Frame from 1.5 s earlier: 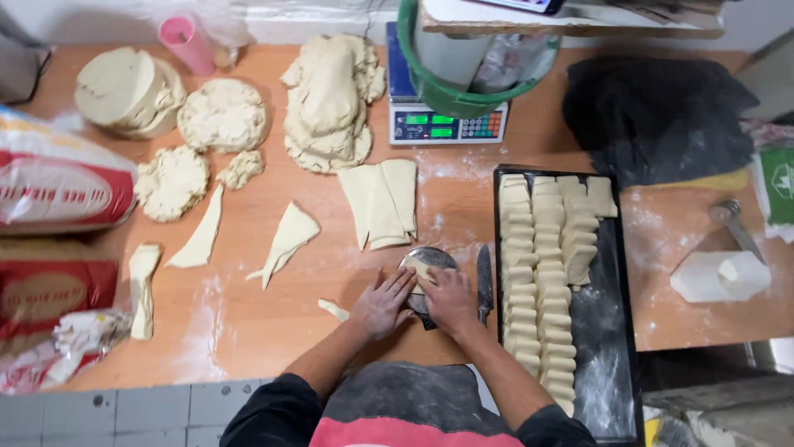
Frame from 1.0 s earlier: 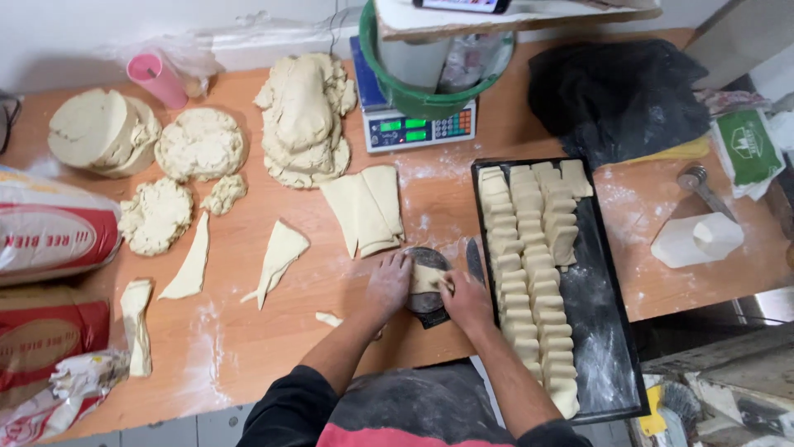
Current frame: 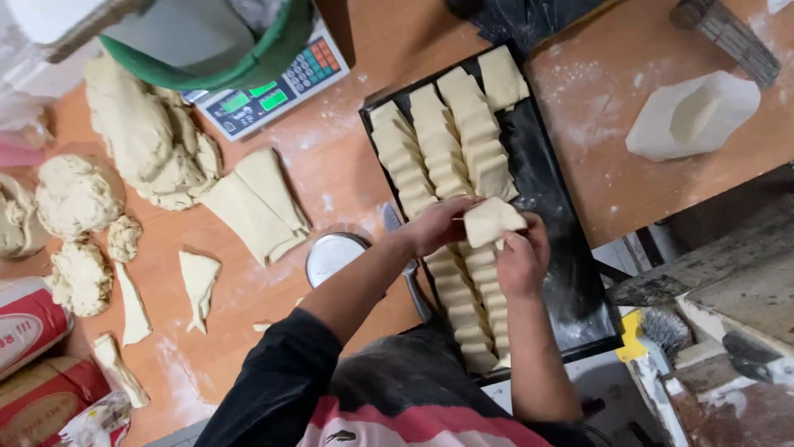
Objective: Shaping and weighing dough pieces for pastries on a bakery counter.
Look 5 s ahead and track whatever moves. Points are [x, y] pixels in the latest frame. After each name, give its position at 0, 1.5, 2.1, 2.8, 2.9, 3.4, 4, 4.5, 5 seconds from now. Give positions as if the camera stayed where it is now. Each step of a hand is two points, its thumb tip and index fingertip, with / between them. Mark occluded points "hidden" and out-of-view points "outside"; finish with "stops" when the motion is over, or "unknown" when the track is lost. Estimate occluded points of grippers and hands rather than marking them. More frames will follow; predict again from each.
triangular dough piece: [493, 221] [459, 214] stops
triangular dough piece: hidden hidden [214, 226] [183, 342] [211, 335] [222, 369] [174, 437] [213, 400] [275, 376]
triangular dough piece: hidden hidden hidden hidden hidden hidden [270, 322] [238, 303] [238, 303]
short dough strip: hidden [248, 312] [191, 326] [203, 340] stops
left hand: [472, 204]/[487, 211] [262, 352]/[251, 330] [212, 349]/[204, 339] [214, 340]/[213, 303] [230, 325]/[232, 296] [228, 334]/[251, 332] [219, 328]/[250, 318] [207, 395]/[231, 352] [262, 331]/[281, 331]
right hand: [508, 240]/[509, 226] [255, 295]/[257, 283] [196, 207]/[194, 172] [179, 331]/[171, 314] [198, 317]/[191, 301] [208, 370]/[197, 365] outside/[196, 445] [235, 380]/[231, 363] [260, 375]/[280, 374]

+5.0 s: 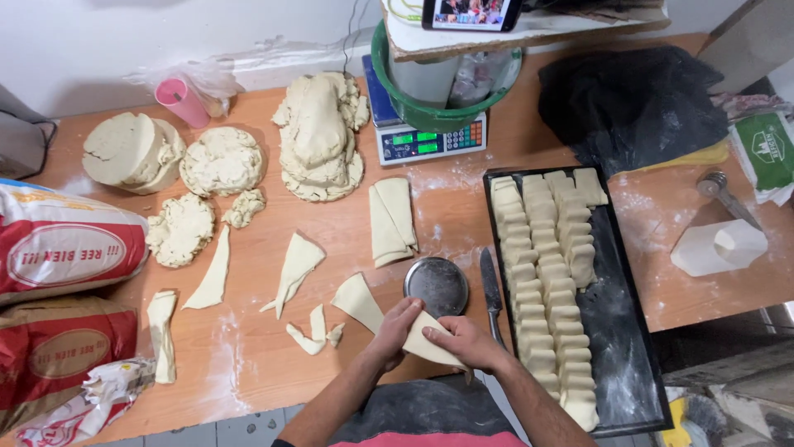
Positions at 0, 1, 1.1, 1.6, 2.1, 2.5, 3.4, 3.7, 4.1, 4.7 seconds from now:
triangular dough piece: [431, 340] [432, 274] [432, 275] [418, 272] [418, 272] [418, 272] [457, 272] [515, 256] [588, 288] [591, 255]
left hand: [417, 302]/[426, 309] [397, 284]/[384, 268] [370, 302]/[360, 284] [320, 328]/[318, 317] [332, 328]/[324, 331] [339, 339]/[329, 331] [434, 277]/[422, 265] [511, 269]/[505, 258] [576, 274]/[582, 275] [574, 251]/[594, 227]
right hand: [426, 331]/[428, 343] [457, 279]/[465, 267] [464, 278]/[471, 268] [475, 325]/[481, 315] [463, 353]/[472, 343] [470, 343]/[475, 333] [487, 270]/[492, 267] [508, 263]/[511, 254] [609, 290]/[602, 274] [584, 278]/[602, 261]

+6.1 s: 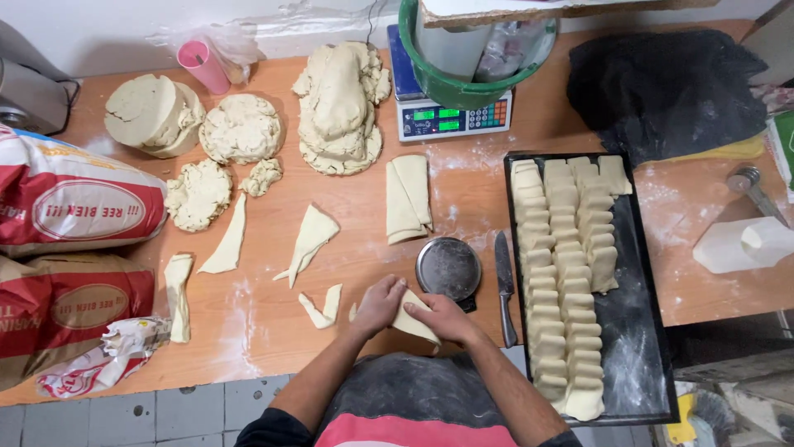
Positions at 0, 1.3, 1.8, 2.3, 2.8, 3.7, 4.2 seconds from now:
triangular dough piece: [414, 318] [449, 269] [442, 262] [442, 262] [446, 267] [448, 257] [448, 257]
steel kitchen knife: [505, 287] [505, 287] [505, 287] [496, 278] [427, 287] [420, 284] [501, 276]
small dough scrap: [352, 312] [352, 312] [362, 307] hidden hidden hidden [384, 300]
left hand: [404, 281]/[405, 288] [397, 295]/[387, 285] [363, 310]/[360, 297] [387, 299]/[383, 283] [413, 281]/[420, 259] [407, 275]/[403, 264] [386, 291]/[389, 301]
right hand: [407, 306]/[404, 312] [489, 266]/[491, 250] [501, 299]/[504, 288] [489, 302]/[503, 288] [425, 303]/[437, 297] [419, 303]/[430, 295] [497, 295]/[511, 280]

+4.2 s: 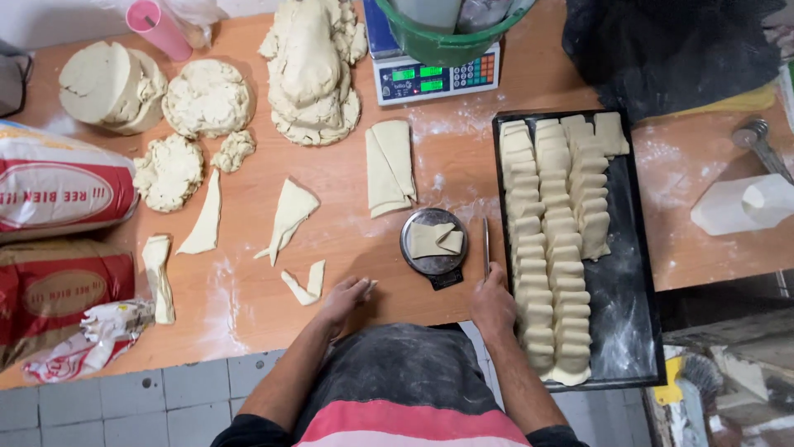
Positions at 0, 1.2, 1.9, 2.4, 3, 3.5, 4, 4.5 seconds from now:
triangular dough piece: [434, 240] [434, 240] [434, 240] [438, 270] [493, 247] [593, 252] [615, 264] [613, 253]
small dough scrap: [368, 288] [357, 301] stops
left hand: [366, 281]/[370, 291] [401, 349]/[405, 347] [392, 345]/[392, 334] [423, 269]/[424, 244] [491, 249]/[485, 238] [576, 235]/[581, 239] [608, 254]/[616, 238] [553, 263]/[560, 248]
right hand: [479, 282]/[493, 267] [408, 369]/[404, 344] [412, 353]/[415, 334] [442, 275]/[441, 254] [504, 249]/[503, 245] [605, 257]/[598, 241] [602, 281]/[608, 286] [608, 266]/[623, 262]

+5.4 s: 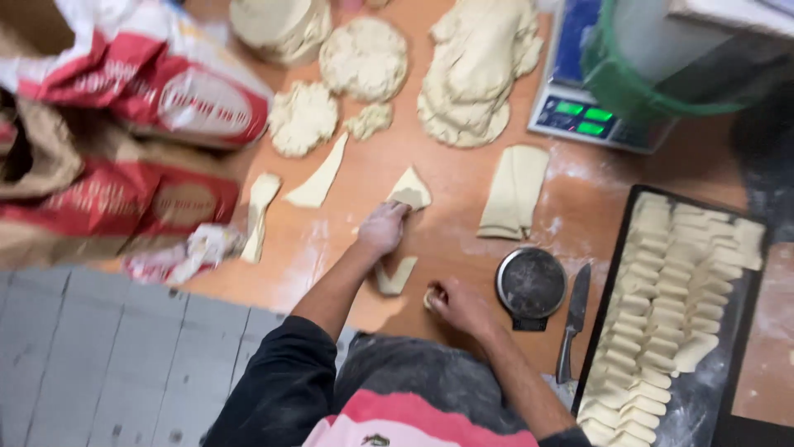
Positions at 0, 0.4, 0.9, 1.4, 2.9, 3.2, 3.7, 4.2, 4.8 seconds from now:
triangular dough piece: [409, 191] [409, 206] [403, 200] [394, 195] [415, 260] [450, 298] [501, 324] [536, 287] [524, 269]
left hand: [401, 213]/[405, 203] [403, 192]/[411, 186] [396, 194]/[399, 187] [390, 197]/[390, 194] [420, 248]/[428, 241] [467, 265]/[461, 265] [512, 279]/[495, 284] [528, 247]/[514, 244] [496, 266]/[491, 243]
right hand: [431, 297]/[433, 287] [436, 292]/[440, 285] [425, 187]/[431, 178] [399, 202]/[402, 193] [430, 258]/[417, 248] [458, 288]/[449, 294] [515, 322]/[513, 327] [601, 333]/[595, 341] [560, 282]/[557, 279]

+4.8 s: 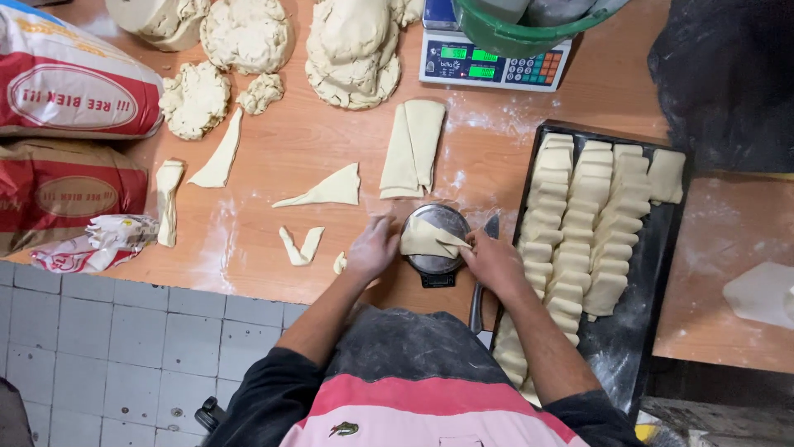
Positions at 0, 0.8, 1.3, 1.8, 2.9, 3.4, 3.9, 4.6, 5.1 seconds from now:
small dough scrap: [340, 262] [367, 261] [347, 250] [347, 250] [365, 247] [402, 276] [435, 255] [441, 250] [441, 250]
thin dough trimming: hidden hidden [411, 289] [436, 221] stops
left hand: [398, 238]/[392, 217] [363, 271]/[360, 258] [383, 308]/[383, 303] [361, 320]/[359, 314] [367, 248]/[360, 244] [401, 283]/[407, 275] [375, 290]/[377, 289] [416, 322]/[414, 314] [427, 330]/[425, 327]
right hand: [458, 247]/[462, 245] [418, 327]/[422, 318] [398, 307]/[402, 292] [423, 300]/[424, 288] [448, 338]/[446, 326] [420, 308]/[426, 280] [420, 285]/[445, 263] [412, 333]/[413, 323] [435, 345]/[434, 332]

